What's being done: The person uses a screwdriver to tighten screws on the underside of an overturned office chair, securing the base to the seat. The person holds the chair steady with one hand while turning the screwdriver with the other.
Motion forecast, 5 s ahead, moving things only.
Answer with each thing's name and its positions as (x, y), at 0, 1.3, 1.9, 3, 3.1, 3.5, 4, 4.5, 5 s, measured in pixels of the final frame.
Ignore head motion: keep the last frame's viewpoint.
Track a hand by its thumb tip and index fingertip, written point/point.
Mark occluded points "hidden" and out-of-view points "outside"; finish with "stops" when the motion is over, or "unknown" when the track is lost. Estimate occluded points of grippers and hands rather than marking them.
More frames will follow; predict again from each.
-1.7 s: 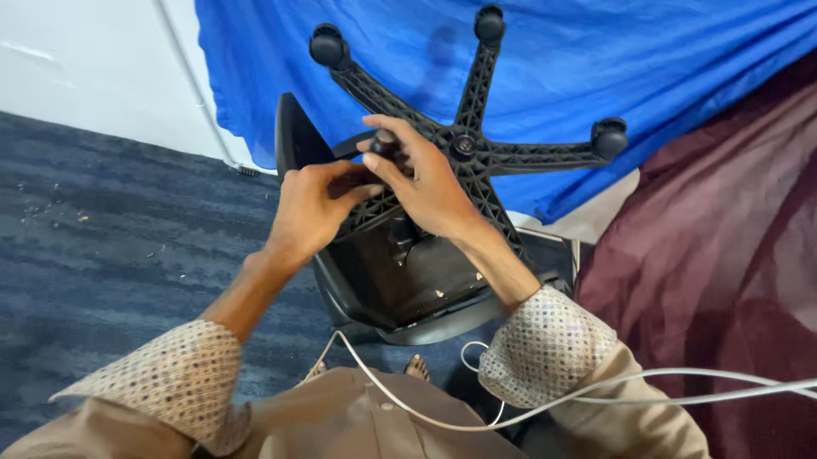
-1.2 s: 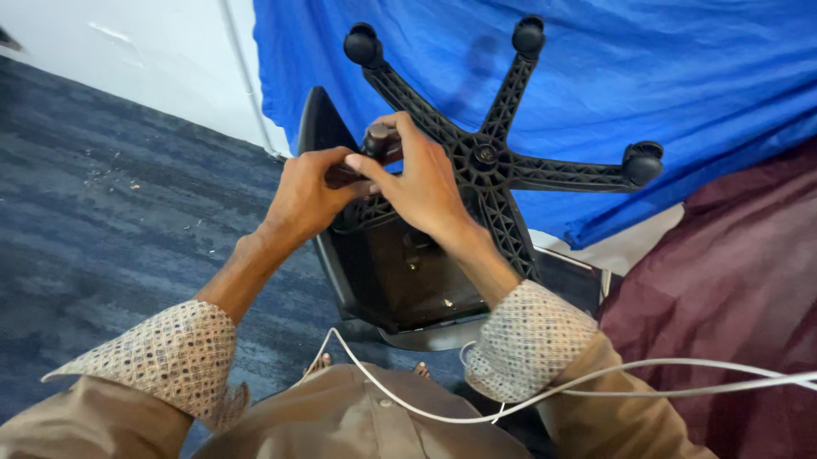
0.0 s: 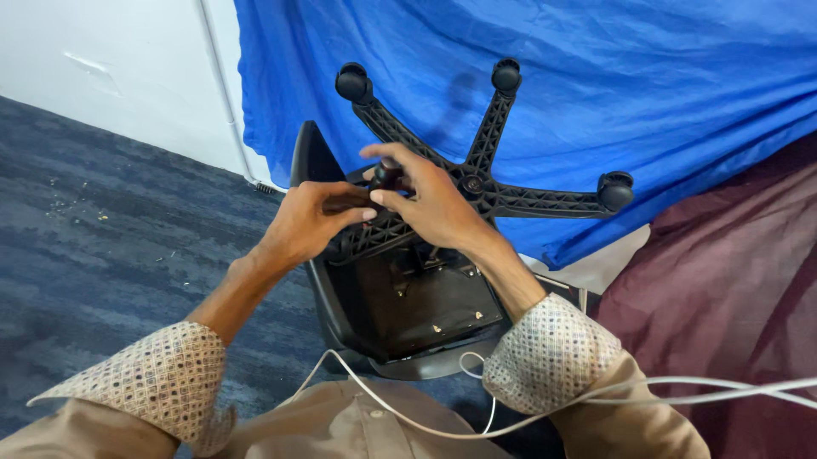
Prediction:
screwdriver with red and black handle: (383, 181) (392, 199) (386, 191) (392, 191) (395, 191) (396, 197) (396, 195) (397, 193) (388, 188)
left hand: (375, 216)/(373, 199) (387, 236)/(383, 203) (383, 234)/(371, 207) (384, 235)/(371, 210) (384, 230)/(376, 208) (384, 235)/(381, 208) (385, 235)/(384, 207) (385, 228)/(388, 202) (385, 224)/(388, 190)
right hand: (371, 194)/(371, 159) (370, 211)/(386, 188) (362, 197)/(400, 184) (362, 195)/(400, 179) (362, 194)/(399, 176) (370, 200)/(405, 184) (373, 202)/(404, 182) (381, 201)/(400, 180) (383, 196)/(390, 168)

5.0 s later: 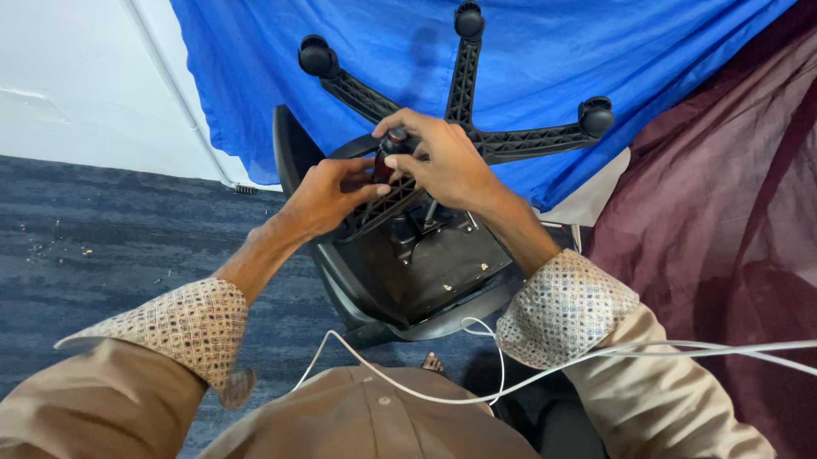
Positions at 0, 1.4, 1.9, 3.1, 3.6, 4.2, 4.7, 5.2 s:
left hand: (391, 192)/(387, 160) (398, 200)/(384, 178) (396, 204)/(382, 173) (392, 193)/(381, 174) (392, 196)/(381, 173) (394, 192)/(379, 167) (395, 194)/(382, 173) (395, 200)/(379, 176)
right hand: (387, 162)/(387, 134) (373, 159)/(409, 149) (374, 155)/(410, 144) (369, 155)/(397, 129) (379, 151)/(409, 135) (379, 148)/(412, 134) (372, 148)/(403, 134) (376, 155)/(410, 140)

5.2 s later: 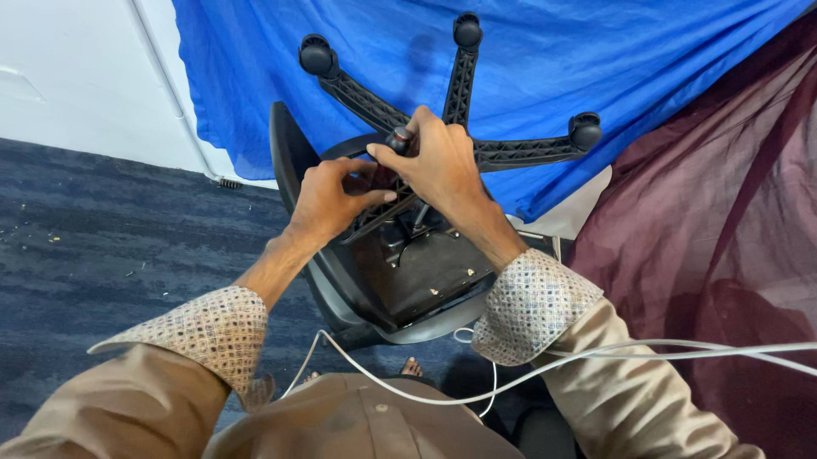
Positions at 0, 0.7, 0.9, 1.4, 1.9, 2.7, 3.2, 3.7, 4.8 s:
screwdriver with red and black handle: (393, 149) (393, 151) (392, 150) (391, 150) (396, 149) (393, 148) (396, 148) (393, 150) (367, 147)
left hand: (389, 200)/(374, 175) (385, 197)/(378, 172) (391, 199)/(382, 168) (389, 196)/(383, 164) (389, 197)/(380, 166) (389, 190)/(380, 171) (392, 195)/(373, 171) (396, 200)/(381, 177) (382, 177)/(367, 153)
right hand: (374, 154)/(408, 141) (374, 156)/(387, 127) (380, 158)/(398, 136) (381, 159)/(404, 139) (380, 159)/(403, 140) (374, 150)/(404, 135) (373, 153)/(407, 139) (379, 161)/(393, 136) (373, 146)/(370, 106)

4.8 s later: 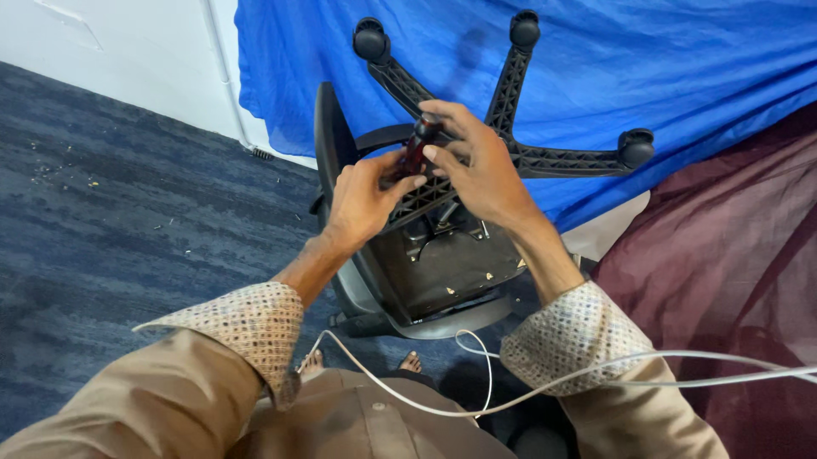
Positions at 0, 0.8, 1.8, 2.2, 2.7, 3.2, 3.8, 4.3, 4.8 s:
screwdriver with red and black handle: (417, 148) (434, 148) (444, 152) (446, 154) (426, 142) (429, 145) (435, 146) stops
left hand: (425, 178)/(412, 152) (433, 191)/(412, 161) (434, 192)/(421, 166) (433, 190)/(421, 176) (426, 185)/(416, 173) (430, 184)/(408, 172) (425, 188)/(417, 172) (427, 188)/(415, 177) (430, 193)/(418, 182)
right hand: (424, 148)/(427, 106) (422, 147)/(445, 129) (436, 153)/(444, 136) (432, 153)/(441, 129) (415, 144)/(435, 117) (417, 147)/(443, 118) (425, 150)/(437, 120) (421, 146)/(435, 118) (422, 149)/(441, 126)

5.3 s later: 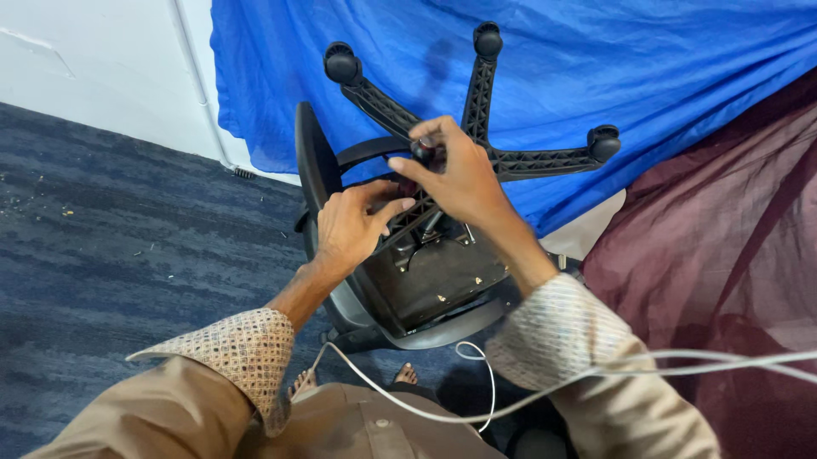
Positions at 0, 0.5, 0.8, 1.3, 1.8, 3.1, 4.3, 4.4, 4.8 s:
left hand: (413, 202)/(400, 193) (411, 203)/(400, 192) (417, 207)/(394, 186) (419, 209)/(396, 191) (420, 212)/(400, 192) (414, 209)/(404, 192) (417, 206)/(402, 184) (425, 212)/(404, 187) (420, 203)/(403, 176)
right hand: (393, 162)/(418, 138) (405, 158)/(422, 140) (400, 165)/(432, 154) (406, 165)/(439, 157) (409, 167)/(440, 158) (409, 175)/(415, 149) (405, 168)/(434, 156) (406, 164)/(443, 158) (406, 168)/(430, 149)

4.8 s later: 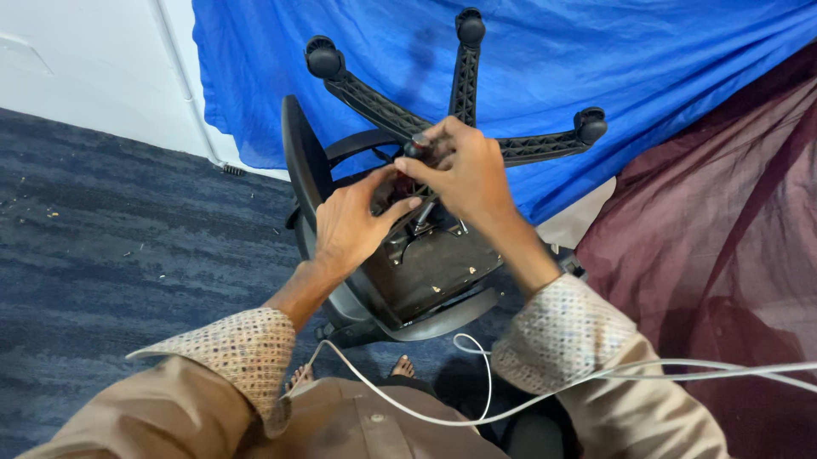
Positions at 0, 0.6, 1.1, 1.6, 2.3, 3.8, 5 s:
screwdriver with red and black handle: (410, 161) (413, 157) (414, 160) (408, 159) (408, 150) (394, 148) (404, 147)
left hand: (414, 199)/(396, 172) (415, 200)/(396, 183) (416, 204)/(399, 189) (415, 200)/(391, 185) (405, 195)/(385, 183) (409, 194)/(383, 180) (400, 191)/(386, 185)
right hand: (398, 164)/(422, 144) (398, 161)/(428, 144) (394, 163)/(426, 145) (391, 161)/(423, 146) (397, 157)/(420, 131) (381, 159)/(402, 134) (385, 151)/(402, 125)

